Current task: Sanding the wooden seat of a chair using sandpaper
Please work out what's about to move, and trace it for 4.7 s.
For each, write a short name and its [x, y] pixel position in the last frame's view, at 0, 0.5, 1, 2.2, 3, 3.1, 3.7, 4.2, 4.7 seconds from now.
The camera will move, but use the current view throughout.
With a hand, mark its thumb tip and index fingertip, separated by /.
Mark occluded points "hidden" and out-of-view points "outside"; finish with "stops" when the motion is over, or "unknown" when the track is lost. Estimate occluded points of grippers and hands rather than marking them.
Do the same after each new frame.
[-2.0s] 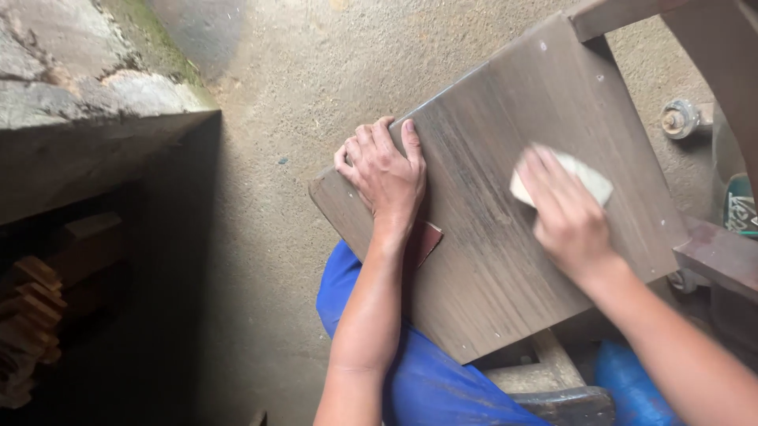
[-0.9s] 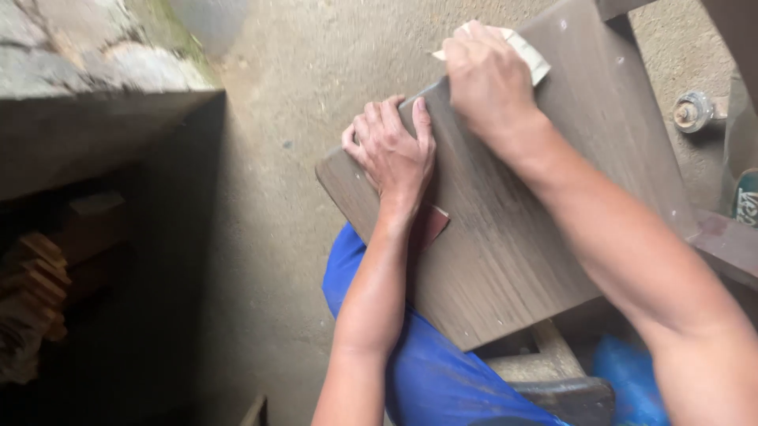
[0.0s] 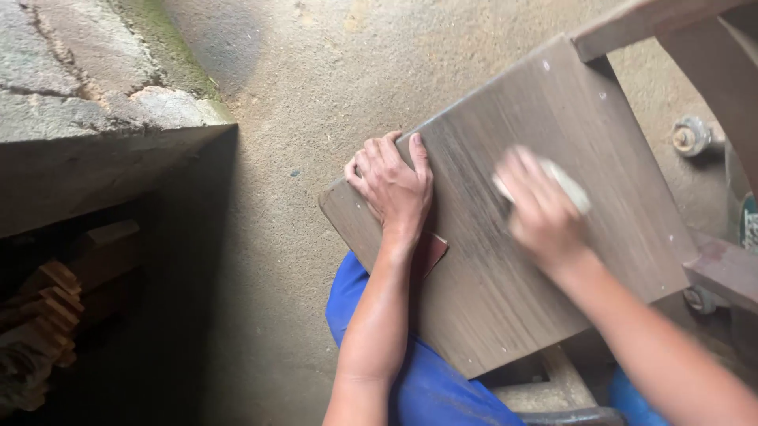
white-backed folded sandpaper sheet: [547, 187] [519, 138] [534, 112] [590, 226] [494, 103] [543, 193] [589, 237] [615, 239] [612, 226]
right hand: [521, 181]/[500, 166] [484, 133]/[468, 117] [492, 107]/[488, 82] [571, 229]/[553, 206] [456, 112]/[447, 83] [522, 202]/[502, 166] [574, 244]/[553, 215] [599, 250]/[582, 215] [592, 234]/[571, 203]

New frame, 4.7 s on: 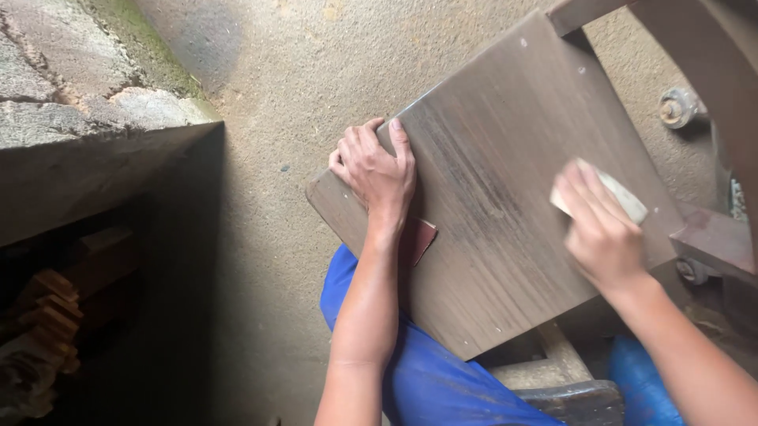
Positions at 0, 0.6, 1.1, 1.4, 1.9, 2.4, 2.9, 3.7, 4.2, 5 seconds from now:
white-backed folded sandpaper sheet: [604, 196] [576, 231] [514, 179] [518, 198] [593, 180] [545, 280] [491, 209] [444, 154] [434, 130] [529, 169]
left hand: [397, 122]/[381, 121] [391, 118]/[387, 117] [392, 127]/[390, 131] [378, 129]/[376, 146] [375, 123]/[381, 138] [381, 128]/[384, 142] [384, 132]/[387, 144] [371, 130]/[379, 145] stops
right hand: [585, 206]/[561, 177] [550, 231]/[534, 212] [484, 181]/[463, 162] [491, 196]/[472, 178] [597, 214]/[577, 193] [529, 260]/[557, 262] [469, 186]/[496, 180] [414, 124]/[451, 122] [413, 103]/[434, 99] [482, 181]/[523, 128]

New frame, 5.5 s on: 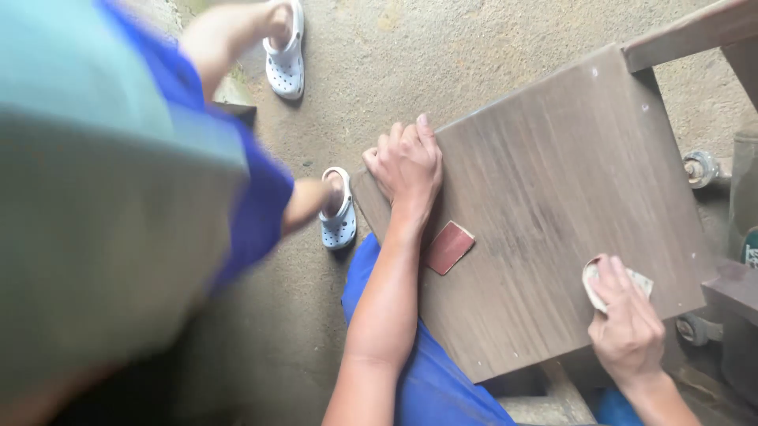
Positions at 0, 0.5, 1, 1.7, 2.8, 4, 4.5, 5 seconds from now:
white-backed folded sandpaper sheet: [616, 284] [520, 138] [556, 199] [523, 129] [527, 106] [522, 130] [545, 190] [520, 91]
wooden chair: [535, 220] [534, 203] [520, 200] [513, 197] [518, 215] [526, 208] stops
left hand: [421, 119]/[422, 141] [419, 108]/[414, 135] [414, 112]/[415, 137] [412, 111]/[412, 136] [423, 103]/[417, 125] [420, 112]/[418, 135] stops
right hand: [609, 297]/[596, 282] [480, 135]/[459, 117] [514, 206]/[503, 193] [476, 141]/[463, 130] [466, 115]/[456, 100] [468, 141]/[450, 128] [498, 200]/[480, 188] [471, 105]/[453, 87]

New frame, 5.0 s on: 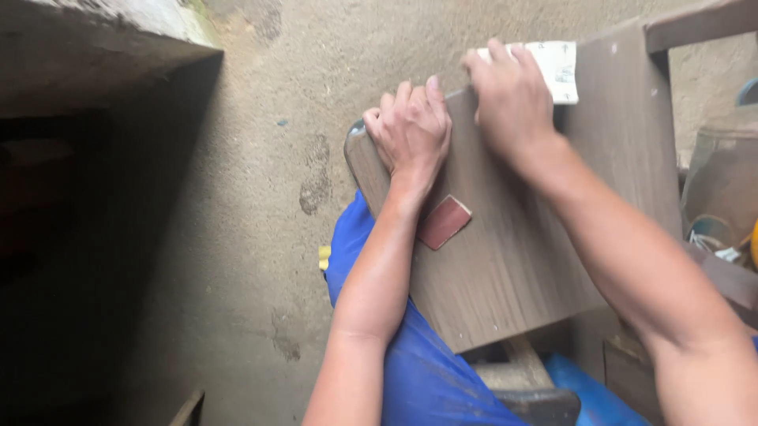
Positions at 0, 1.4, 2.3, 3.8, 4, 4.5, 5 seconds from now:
white-backed folded sandpaper sheet: [540, 72] [591, 150] [633, 111] [564, 115] [577, 187] [603, 273] [592, 248]
right hand: [486, 82]/[470, 61] [542, 166]/[530, 132] [596, 132]/[575, 82] [512, 125]/[507, 93] [529, 174]/[522, 149] [578, 277]/[569, 239] unknown

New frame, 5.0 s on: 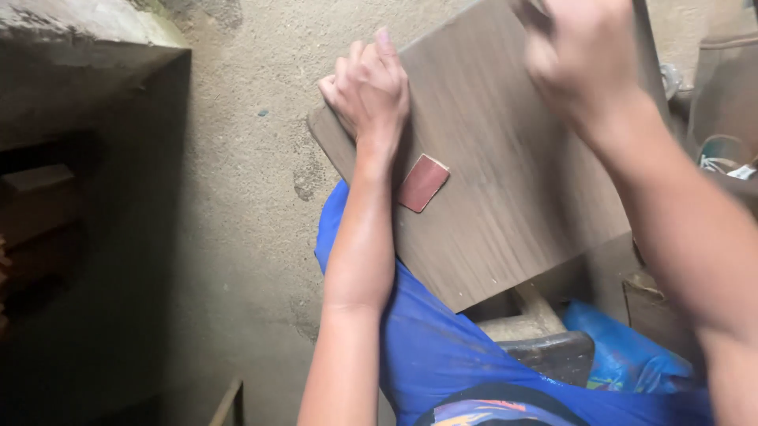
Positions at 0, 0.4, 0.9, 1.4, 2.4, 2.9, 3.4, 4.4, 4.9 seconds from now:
white-backed folded sandpaper sheet: [570, 186] [561, 169] [545, 152] [540, 122] [571, 212] [568, 256] [566, 261] [561, 271] [505, 150]
wooden chair: [497, 137] [496, 141] [500, 144] [498, 139] [495, 145] [498, 142] [496, 147] [508, 155] [500, 152]
left hand: [381, 36]/[389, 77] [380, 41]/[387, 78] [383, 40]/[388, 74] [383, 40]/[384, 65] [388, 44]/[390, 77] [392, 43]/[395, 74] [393, 49]/[396, 74] [390, 151]/[358, 123] [394, 151]/[360, 126]

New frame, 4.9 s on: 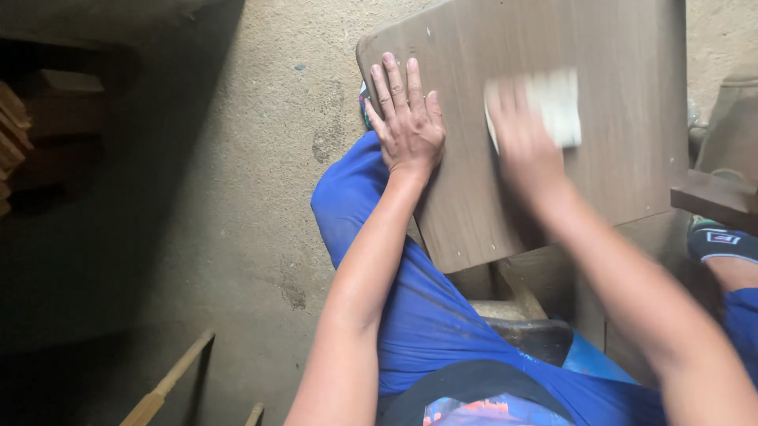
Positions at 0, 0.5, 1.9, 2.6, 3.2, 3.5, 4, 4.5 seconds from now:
white-backed folded sandpaper sheet: [540, 110] hidden hidden [531, 91] [534, 83] [554, 212] [530, 50] [560, 179]
wooden chair: [533, 116] [530, 128] [528, 126] [523, 132] [532, 126] [534, 121] stops
left hand: [435, 99]/[411, 63] [438, 104]/[413, 69] [431, 102]/[407, 72] [436, 117]/[411, 90] [441, 107]/[417, 74] [441, 102]/[415, 69] [441, 105]/[411, 76] [571, 184]/[561, 173]

